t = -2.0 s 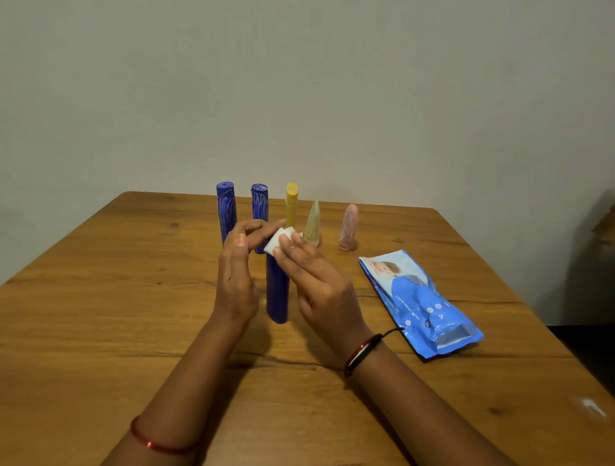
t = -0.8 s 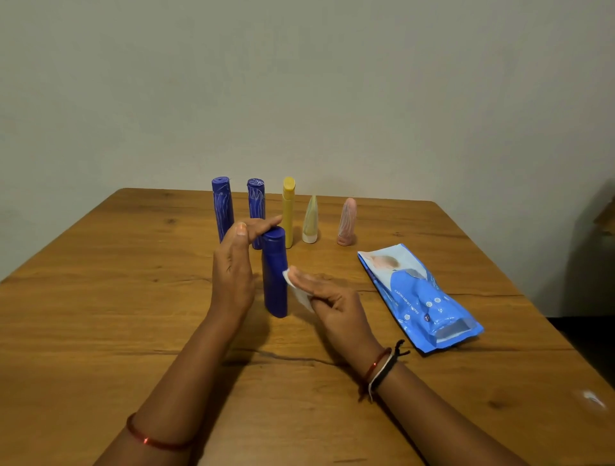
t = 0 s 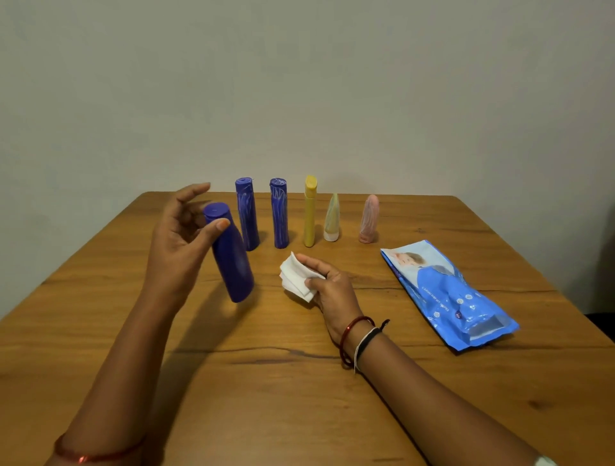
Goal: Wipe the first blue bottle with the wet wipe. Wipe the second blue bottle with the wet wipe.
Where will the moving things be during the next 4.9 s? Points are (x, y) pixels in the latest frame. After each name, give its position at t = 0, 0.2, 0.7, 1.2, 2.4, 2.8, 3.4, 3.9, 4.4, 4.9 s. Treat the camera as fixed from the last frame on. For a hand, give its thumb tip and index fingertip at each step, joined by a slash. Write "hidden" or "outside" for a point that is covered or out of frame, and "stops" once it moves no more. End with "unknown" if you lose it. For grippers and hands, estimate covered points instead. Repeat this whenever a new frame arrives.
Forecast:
blue plastic bottle: (230, 253) (192, 257) (193, 268) (197, 267) (205, 262) stops
blue plastic bottle with white streaks: (247, 213) (247, 213) (247, 213) (247, 213) (247, 213) (246, 213) (237, 192) (316, 249) (327, 246) (329, 246)
folded white wet wipe: (299, 277) (274, 272) (266, 272) (265, 272) (279, 265) (279, 265) (298, 253) (373, 248) (367, 233) (321, 242)
left hand: (223, 222)/(209, 184) (184, 223)/(168, 188) (192, 240)/(170, 201) (197, 236)/(180, 202) (244, 186)/(245, 163) (244, 190)/(246, 174) (227, 170)/(230, 150) (300, 242)/(295, 226) (298, 269)/(292, 261) (298, 267)/(295, 261)
right hand: (305, 287)/(293, 258) (280, 281)/(268, 253) (273, 279)/(261, 252) (274, 279)/(261, 252) (285, 274)/(277, 250) (283, 274)/(277, 249) (305, 263)/(301, 237) (383, 255)/(376, 229) (381, 253)/(371, 225) (328, 280)/(313, 247)

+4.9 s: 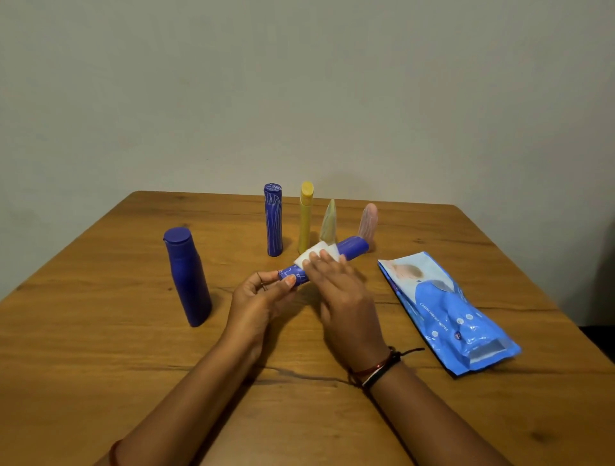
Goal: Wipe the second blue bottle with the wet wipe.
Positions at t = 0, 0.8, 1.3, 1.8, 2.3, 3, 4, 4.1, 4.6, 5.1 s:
blue plastic bottle with white streaks: (325, 259) (326, 257) (325, 266) (333, 271) (333, 275) (330, 287) (332, 269) (336, 276) (332, 277) (323, 266)
folded white wet wipe: (316, 254) (304, 262) (353, 252) (366, 254) (326, 260) (332, 264) (327, 259) (319, 262) (305, 265) (327, 253)
left hand: (291, 281)/(288, 274) (292, 281)/(284, 263) (294, 284)/(287, 265) (300, 291)/(294, 268) (307, 296)/(300, 273) (308, 301)/(309, 282) (301, 287)/(290, 269) (311, 291)/(297, 271) (303, 286)/(293, 273) (284, 272)/(282, 272)
right hand: (323, 295)/(308, 259) (318, 303)/(299, 265) (362, 283)/(351, 249) (376, 279)/(365, 251) (337, 293)/(324, 260) (347, 287)/(331, 260) (344, 294)/(325, 257) (335, 294)/(317, 257) (327, 295)/(304, 260) (346, 288)/(323, 251)

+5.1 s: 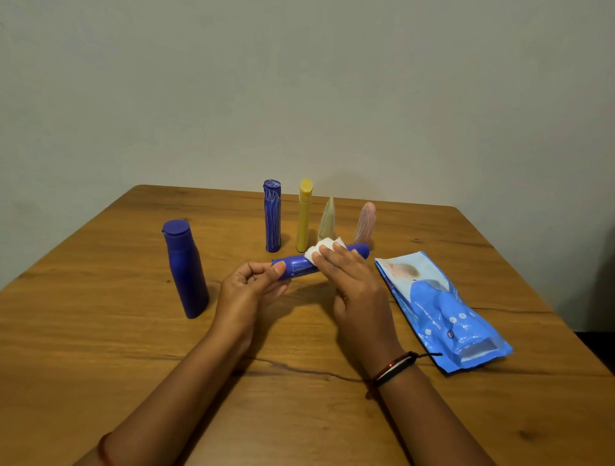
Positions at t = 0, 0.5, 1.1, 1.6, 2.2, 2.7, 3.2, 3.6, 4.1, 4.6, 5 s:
blue plastic bottle with white streaks: (319, 261) (322, 248) (319, 254) (315, 240) (312, 239) (331, 257) (323, 267) (325, 265) (324, 264) (327, 260) (325, 277)
folded white wet wipe: (323, 249) (312, 247) (347, 230) (291, 266) (302, 258) (371, 233) (349, 241) (340, 244) (359, 241) (301, 261) (309, 258)
left hand: (279, 266)/(279, 267) (281, 265)/(290, 269) (284, 269)/(292, 276) (277, 260)/(289, 270) (280, 267)/(293, 274) (294, 278)/(302, 285) (294, 281)/(291, 282) (292, 277)/(295, 281) (293, 280)/(287, 277) (290, 281)/(286, 261) (290, 281)/(292, 252)
right hand: (341, 284)/(319, 247) (319, 290)/(302, 254) (362, 274)/(345, 230) (305, 309)/(283, 274) (314, 298)/(296, 257) (382, 271)/(373, 228) (360, 280)/(343, 241) (350, 286)/(333, 244) (373, 278)/(357, 239) (310, 299)/(295, 262) (322, 295)/(302, 257)

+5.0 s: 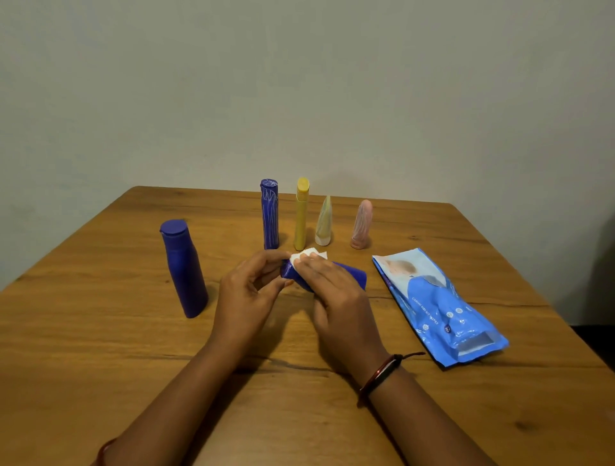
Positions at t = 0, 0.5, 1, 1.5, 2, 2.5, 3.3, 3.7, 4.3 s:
blue plastic bottle with white streaks: (324, 275) (330, 289) (324, 287) (298, 270) (298, 267) (305, 279) (303, 279) (323, 284) (309, 268)
folded white wet wipe: (307, 257) (304, 259) (303, 257) (306, 270) (309, 273) (310, 263) (308, 276) (310, 282) (318, 269)
left hand: (289, 280)/(290, 251) (290, 282)/(292, 258) (291, 279)/(289, 250) (289, 279)/(274, 228) (291, 274)/(296, 248) (295, 274)/(283, 236) (294, 280)/(291, 241) (301, 290)/(301, 266) (285, 273)/(282, 249)
right hand: (321, 292)/(301, 255) (314, 296)/(295, 256) (310, 290)/(296, 252) (304, 280)/(301, 244) (309, 283)/(304, 244) (313, 271)/(304, 240) (303, 288)/(300, 250) (320, 293)/(303, 263) (328, 283)/(315, 248)

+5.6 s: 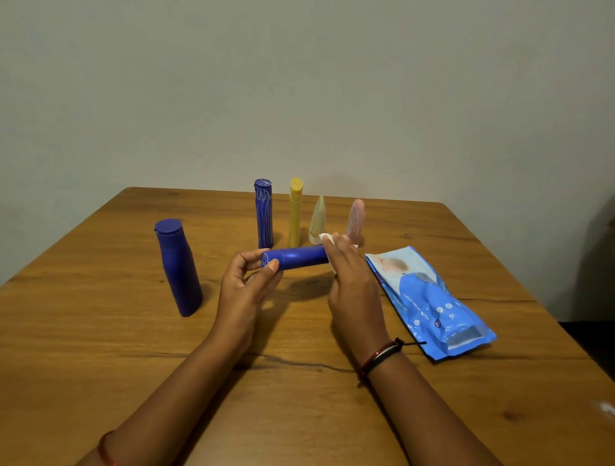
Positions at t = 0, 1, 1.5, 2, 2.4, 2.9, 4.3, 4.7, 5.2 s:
blue plastic bottle with white streaks: (306, 257) (306, 258) (304, 249) (309, 253) (288, 241) (286, 275) (308, 282) stops
folded white wet wipe: (330, 239) (305, 252) (365, 245) (358, 249) (344, 273) (331, 248) (297, 239) (335, 225) (328, 228)
left hand: (272, 264)/(269, 249) (270, 263)/(268, 241) (260, 261)/(262, 245) (267, 266)/(265, 244) (265, 260)/(257, 238) (290, 249)/(253, 211) (313, 257)/(284, 237) stops
right hand: (339, 274)/(328, 232) (320, 289)/(298, 244) (369, 258)/(364, 222) (345, 257)/(353, 228) (343, 265)/(345, 248) (337, 249)/(331, 225) (336, 255)/(303, 236) (369, 240)/(336, 219) (359, 246)/(330, 225)

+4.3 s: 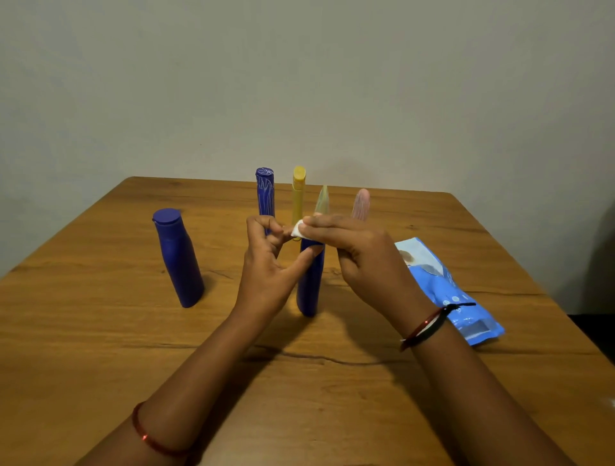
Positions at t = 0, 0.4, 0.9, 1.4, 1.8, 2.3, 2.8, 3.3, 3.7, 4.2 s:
folded white wet wipe: (299, 230) (338, 215) (330, 218) (330, 223) (328, 224) (337, 230) (328, 216) (305, 215) (304, 213) (315, 208)
right hand: (339, 246)/(304, 226) (372, 231)/(338, 209) (363, 237)/(332, 215) (362, 241)/(334, 220) (357, 243)/(325, 224) (364, 243)/(339, 220) (359, 232)/(327, 218) (324, 233)/(306, 232) (311, 230)/(300, 211) (338, 212)/(310, 208)

